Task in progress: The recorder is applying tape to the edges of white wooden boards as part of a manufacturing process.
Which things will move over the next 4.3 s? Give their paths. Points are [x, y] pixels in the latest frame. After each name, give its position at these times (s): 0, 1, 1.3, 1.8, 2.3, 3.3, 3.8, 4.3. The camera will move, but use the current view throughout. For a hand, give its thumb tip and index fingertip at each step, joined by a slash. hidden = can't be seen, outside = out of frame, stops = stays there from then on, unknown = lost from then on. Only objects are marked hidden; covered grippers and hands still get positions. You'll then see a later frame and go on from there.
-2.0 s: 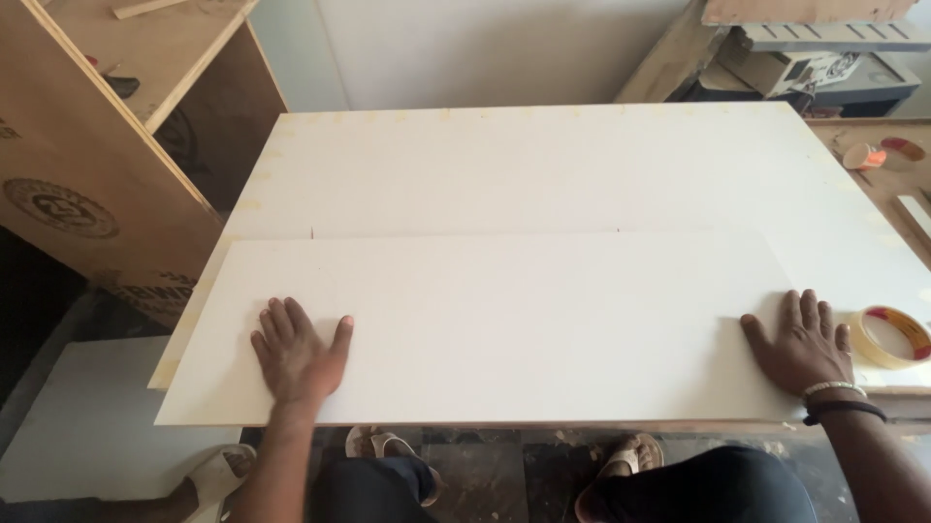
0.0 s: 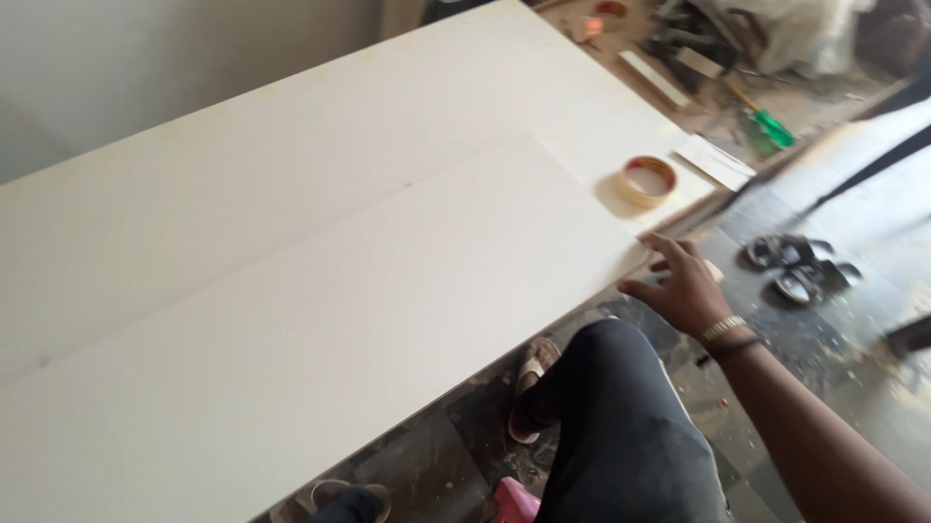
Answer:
narrow white laminated board: [313, 349] [334, 332] [328, 334] [314, 333] [335, 348] [311, 338] [324, 349] [325, 353]
right hand: [622, 291]/[648, 238] [625, 262]/[654, 254] [617, 257]/[654, 236] [500, 301]/[498, 248] [455, 204]/[466, 165] [368, 412]/[365, 343] [649, 286]/[627, 303] [651, 280]/[633, 297]

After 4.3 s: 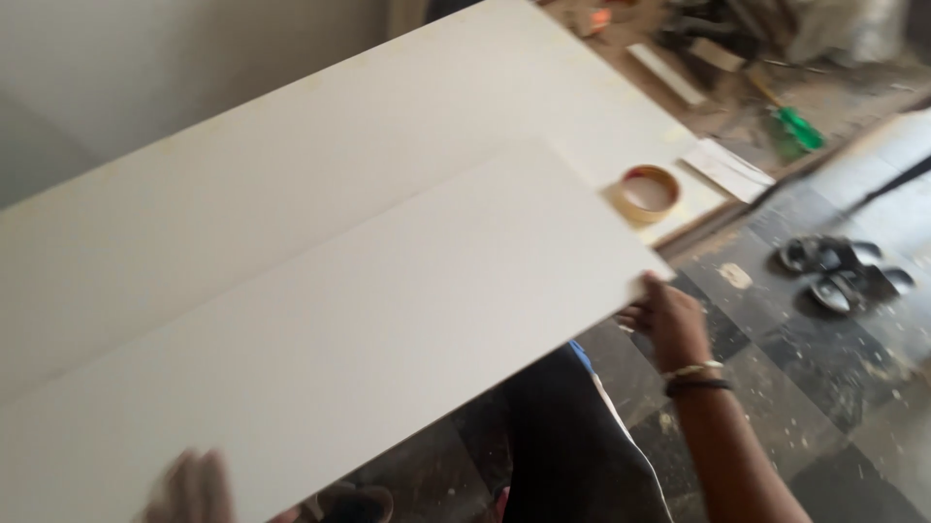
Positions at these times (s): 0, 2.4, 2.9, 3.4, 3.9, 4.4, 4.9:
narrow white laminated board: [320, 349] [348, 328] [372, 309] [403, 285] [443, 255] [376, 278] [376, 278]
roll of masking tape: [647, 193] [647, 193] [651, 176] [718, 169] outside outside outside
right hand: [652, 276]/[633, 293] [657, 264]/[668, 222] [675, 201]/[668, 181] [745, 178]/[738, 178] outside outside outside

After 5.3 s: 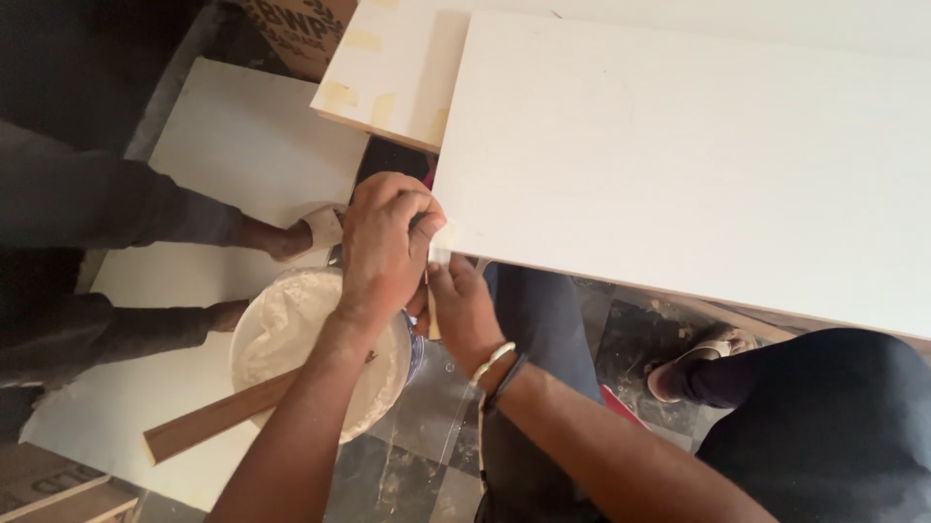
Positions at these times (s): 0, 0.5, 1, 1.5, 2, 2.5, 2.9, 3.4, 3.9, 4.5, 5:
roll of masking tape: [433, 302] [437, 289] [427, 291] [512, 343] [566, 347] [556, 358] [543, 312] [516, 329] [671, 359] [714, 390] [711, 375]
left hand: [445, 217]/[435, 216] [452, 270]/[455, 219] [454, 255]/[464, 192] [442, 232]/[466, 195] [528, 308]/[498, 246] [576, 298]/[573, 296] [572, 263]/[561, 248] [568, 294]/[581, 235] [462, 225]/[493, 185] [759, 355]/[747, 347] [739, 340]/[753, 293]
right hand: [433, 263]/[417, 272] [444, 264]/[432, 250] [451, 253]/[437, 261] [541, 298]/[504, 295] [556, 380]/[567, 299] [547, 324]/[532, 297] [550, 297]/[539, 275] [539, 302]/[525, 306] [662, 372]/[665, 326] [693, 375]/[694, 331] [683, 327]/[659, 326]

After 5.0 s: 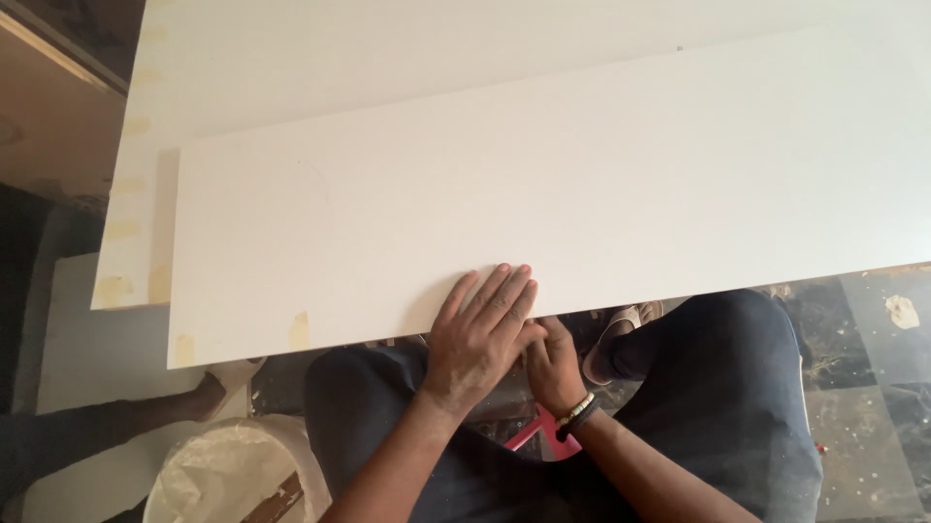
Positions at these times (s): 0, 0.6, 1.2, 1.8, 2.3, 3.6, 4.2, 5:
narrow white laminated board: [524, 192] [520, 188] [505, 188] [483, 190] [513, 188] [507, 199] [487, 179] [520, 141]
roll of masking tape: [554, 359] [569, 339] [592, 345] [548, 348] [551, 366] [554, 359] [859, 327] [649, 386]
left hand: [543, 326]/[532, 282] [508, 295]/[525, 265] [439, 295]/[453, 266] [409, 296]/[408, 255] [496, 313]/[471, 273] [589, 324]/[598, 275] [542, 275]/[574, 241] [479, 330]/[483, 221]
right hand: [529, 322]/[513, 329] [607, 294]/[575, 307] [631, 290]/[605, 308] [583, 289]/[555, 306] [558, 350]/[551, 349] [570, 335]/[550, 337] [906, 286]/[828, 289] unknown

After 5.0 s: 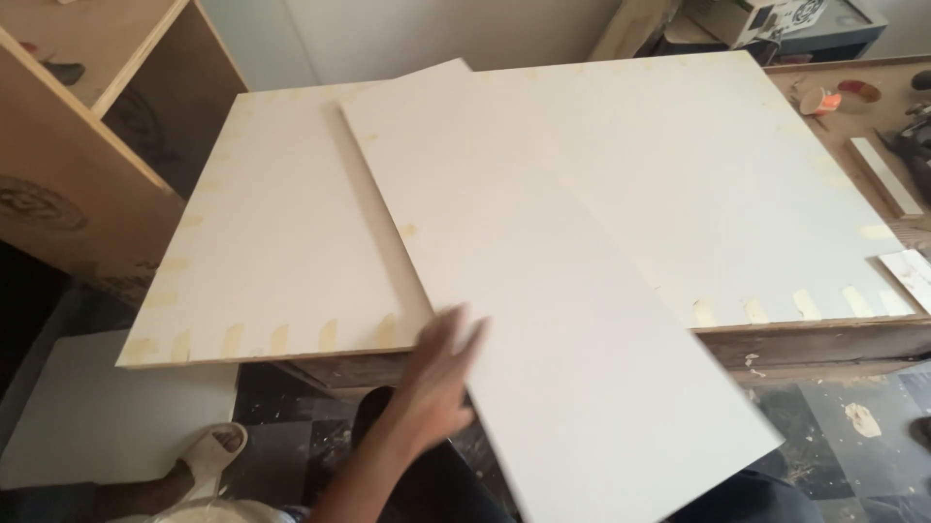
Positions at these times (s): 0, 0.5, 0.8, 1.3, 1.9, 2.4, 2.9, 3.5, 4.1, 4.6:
narrow white laminated board: [516, 254] [496, 204] [508, 224] [508, 224] [508, 224] [514, 217] [540, 230] [540, 230] [517, 222] [513, 222]
roll of masking tape: [629, 485] [505, 515] [504, 517] [528, 510] [521, 515] [543, 513] [584, 512] [602, 496] [573, 510] [599, 473]
left hand: [473, 415]/[483, 317] [456, 457]/[410, 417] [484, 477]/[407, 412] [542, 430]/[529, 423] [542, 455]/[529, 392] [471, 422]/[489, 383] [602, 485]/[590, 474] [634, 440]/[618, 413] [605, 449]/[612, 404] [562, 467]/[583, 434]

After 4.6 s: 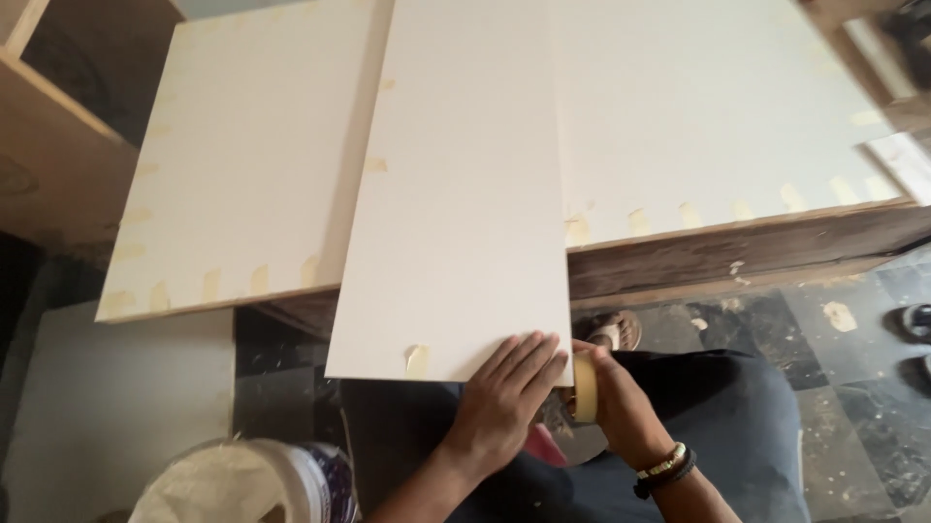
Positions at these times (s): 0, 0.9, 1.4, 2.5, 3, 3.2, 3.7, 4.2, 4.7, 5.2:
narrow white laminated board: [468, 138] [440, 157] [447, 179] [411, 227] [443, 237] [454, 240] [478, 247] [491, 246] [474, 231] [500, 212]
roll of masking tape: [582, 388] [562, 442] hidden hidden [887, 186] [887, 168] [841, 250] [719, 296] [780, 320] [745, 293]
left hand: [544, 386]/[562, 352] [416, 362]/[425, 366] [347, 405]/[354, 397] unknown
right hand: [601, 344]/[560, 341] [543, 378]/[543, 381] [504, 449]/[506, 437] [493, 384]/[497, 375] [786, 168]/[854, 132] [801, 155]/[829, 146] [779, 256]/[796, 253] [631, 338]/[645, 299] [735, 312]/[736, 301] [766, 268]/[765, 262]

